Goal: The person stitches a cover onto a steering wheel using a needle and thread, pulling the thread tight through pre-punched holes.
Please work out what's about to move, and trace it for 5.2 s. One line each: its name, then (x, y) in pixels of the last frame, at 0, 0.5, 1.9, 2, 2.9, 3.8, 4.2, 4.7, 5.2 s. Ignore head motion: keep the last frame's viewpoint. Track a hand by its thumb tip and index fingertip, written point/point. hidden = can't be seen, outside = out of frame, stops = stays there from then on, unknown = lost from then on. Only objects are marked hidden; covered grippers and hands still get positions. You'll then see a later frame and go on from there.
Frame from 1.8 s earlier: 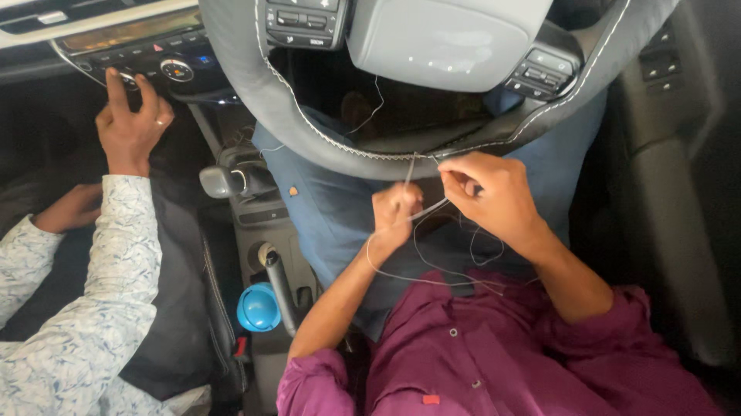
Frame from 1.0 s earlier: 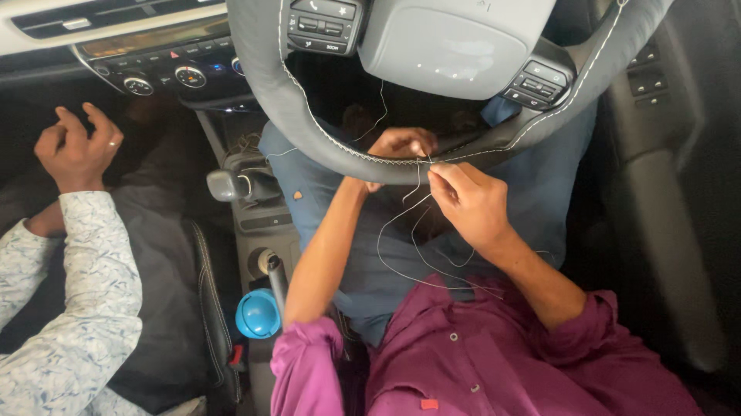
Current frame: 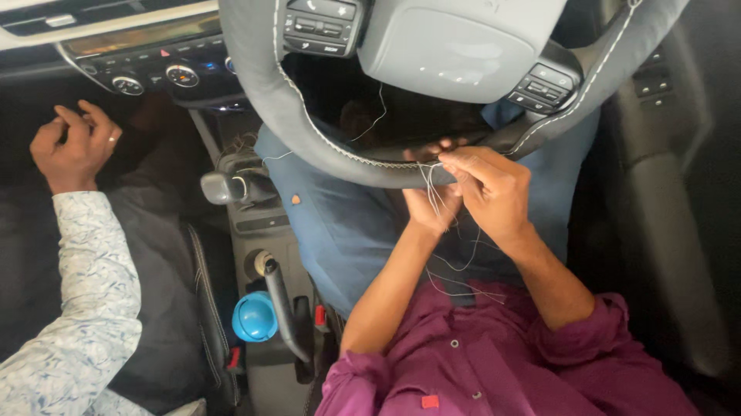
white thread: (433, 194) (455, 248) (429, 219) (431, 220) (431, 177) (429, 173) (428, 169) (404, 125) (416, 155)
left hand: (405, 151)/(436, 143) (429, 148)/(429, 146) (412, 160)/(421, 157) (405, 174)/(419, 157) (399, 80)/(395, 83) (385, 88)/(381, 103) (390, 91)/(384, 108) (385, 83)/(373, 102) (419, 116)/(388, 139)
right hand: (455, 160)/(447, 150) (457, 170)/(451, 160) (437, 184)/(428, 168) (433, 180)/(426, 166) (433, 154)/(429, 145) (419, 131)/(414, 112) (410, 128)/(408, 113) (411, 129)/(411, 115) (425, 165)/(421, 133)

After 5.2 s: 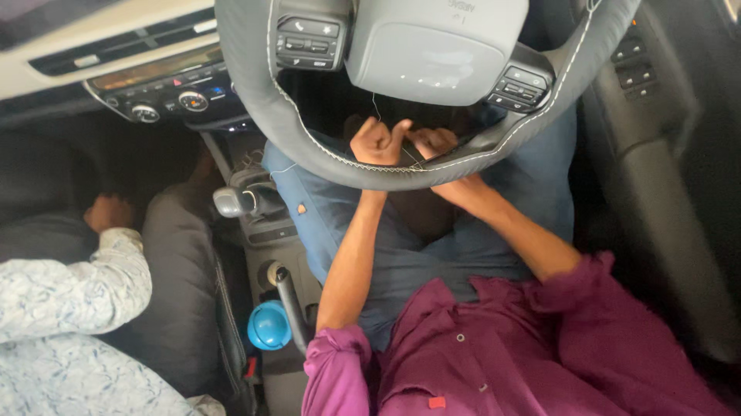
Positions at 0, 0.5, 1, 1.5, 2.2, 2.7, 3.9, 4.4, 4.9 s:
white thread: (411, 159) (402, 155) (392, 163) (425, 185) (417, 172) (420, 169) (415, 166) (419, 160) (420, 159)
left hand: (411, 122)/(384, 145) (376, 129)/(394, 117) (380, 138)/(402, 121) (411, 142)/(422, 153) (430, 140)/(425, 139) (418, 141)/(418, 152) (403, 146)/(420, 158) (399, 117)/(403, 129) (395, 97)/(402, 107)
right hand: (421, 168)/(415, 138) (407, 165)/(406, 145) (395, 156)/(393, 148) (441, 194)/(442, 184) (431, 184)/(437, 166) (433, 169)/(428, 158) (432, 174)/(423, 164) (430, 194)/(429, 186) (417, 105)/(415, 105)

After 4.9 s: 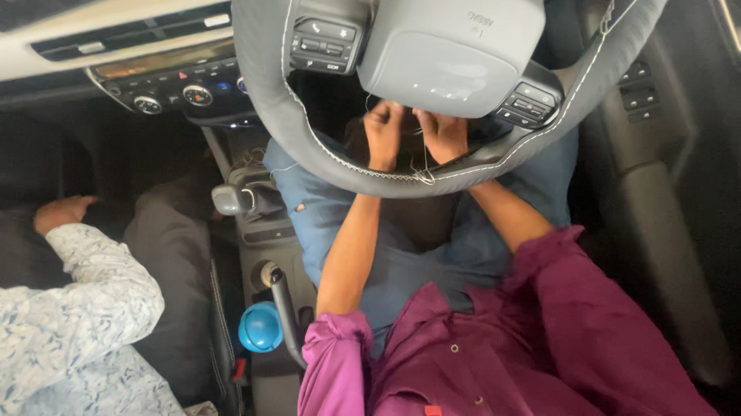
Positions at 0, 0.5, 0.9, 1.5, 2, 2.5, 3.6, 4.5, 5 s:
white thread: (423, 168) (417, 170) (417, 173) (417, 166) (423, 165) (416, 171) (407, 163) (432, 178) (432, 177)
sewing needle: hidden hidden hidden hidden hidden hidden (402, 156) (426, 158) (437, 160)
left hand: (400, 105)/(406, 115) (382, 102)/(383, 114) (378, 105)/(378, 120) (404, 115)/(405, 123) (422, 127)/(419, 132) (409, 120)/(402, 130) (375, 138)/(410, 116) (420, 151)/(430, 161) (437, 145)/(433, 142)
right hand: (421, 114)/(419, 114) (403, 143)/(398, 131) (401, 149)/(396, 130) (409, 135)/(407, 114) (413, 132)/(413, 112) (411, 162)/(405, 148) (419, 169)/(417, 162) (442, 186)/(447, 180) (438, 188)/(451, 167)

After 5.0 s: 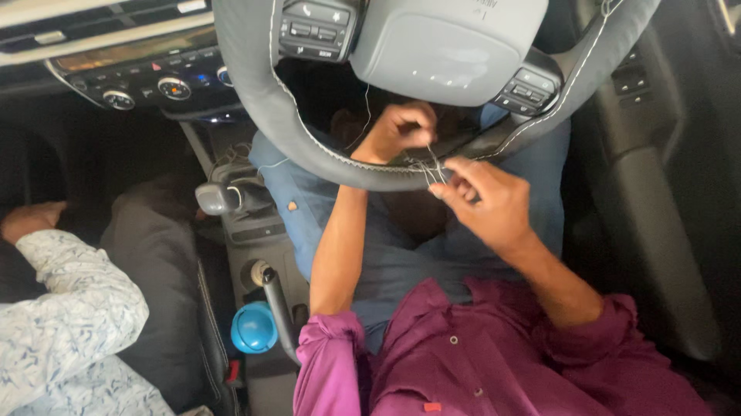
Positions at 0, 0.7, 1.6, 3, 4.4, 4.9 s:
white thread: (428, 173) (428, 172) (427, 171) (421, 162) (415, 163) (415, 161)
left hand: (434, 141)/(429, 137) (430, 144)/(427, 157) (431, 151)/(442, 161) (387, 104)/(396, 112) (390, 101)/(387, 110) (403, 112)/(405, 115)
right hand: (436, 184)/(448, 163) (452, 166)/(444, 157) (446, 162)/(441, 155) (438, 171)/(436, 167) (408, 124)/(403, 112) (408, 126)/(407, 107)

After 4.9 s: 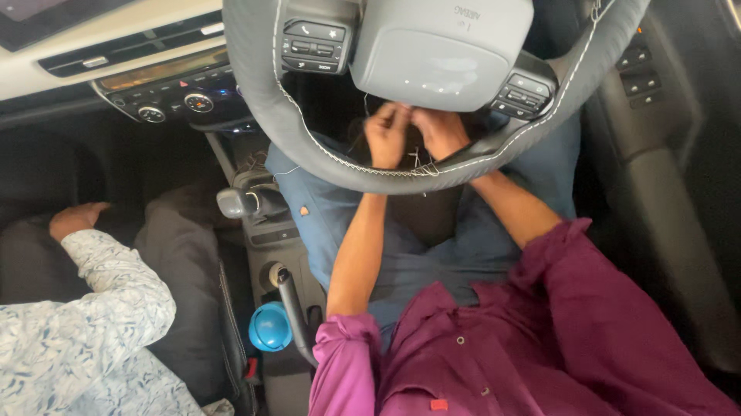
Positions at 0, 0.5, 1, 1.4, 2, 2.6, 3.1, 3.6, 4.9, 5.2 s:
white thread: (421, 164) (437, 172) (431, 160) (429, 161) (403, 167) (442, 173) stops
sewing needle: hidden hidden hidden hidden hidden hidden (420, 160) (449, 169) (440, 166) hidden
left hand: (409, 116)/(411, 119) (428, 123)/(420, 133) (425, 123)/(418, 133) (416, 120)/(411, 138) (377, 148)/(392, 121) (408, 141)/(437, 140) (419, 138)/(420, 147) (448, 166)/(446, 162) (428, 162)/(431, 161) (415, 159)/(420, 164)
right hand: (414, 129)/(412, 111) (418, 124)/(417, 108) (423, 122)/(417, 114) (426, 154)/(424, 136) (407, 168)/(406, 152) (459, 191)/(462, 183) (463, 192)/(463, 182) (446, 185)/(454, 178) (454, 161)/(447, 154) (452, 167)/(444, 160)

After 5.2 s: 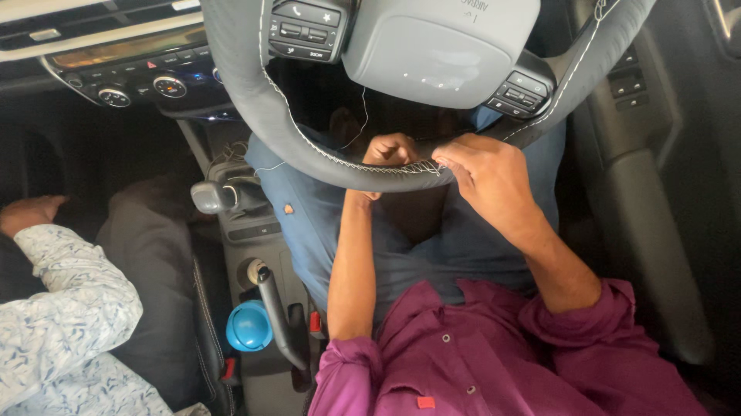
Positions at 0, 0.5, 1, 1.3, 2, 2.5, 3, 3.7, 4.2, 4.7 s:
white thread: (431, 168) (421, 166) (423, 161) (426, 161) (414, 161) (423, 161) (413, 156) (424, 156) (422, 158) (398, 156)
left hand: (407, 151)/(412, 157) (405, 145)/(410, 141) (420, 133)/(421, 139) (394, 106)/(400, 112) (376, 93)/(376, 107) (378, 93)/(377, 110) (375, 99)/(376, 113) (424, 120)/(419, 129) (386, 107)/(404, 101) (377, 138)/(388, 117)
right hand: (447, 160)/(438, 152) (447, 182)/(432, 166) (437, 184)/(433, 177) (433, 173)/(432, 167) (401, 122)/(402, 116) (402, 130)/(401, 119) (403, 131)/(402, 116) (412, 114)/(415, 100) (438, 206)/(428, 176) (400, 161)/(402, 145)

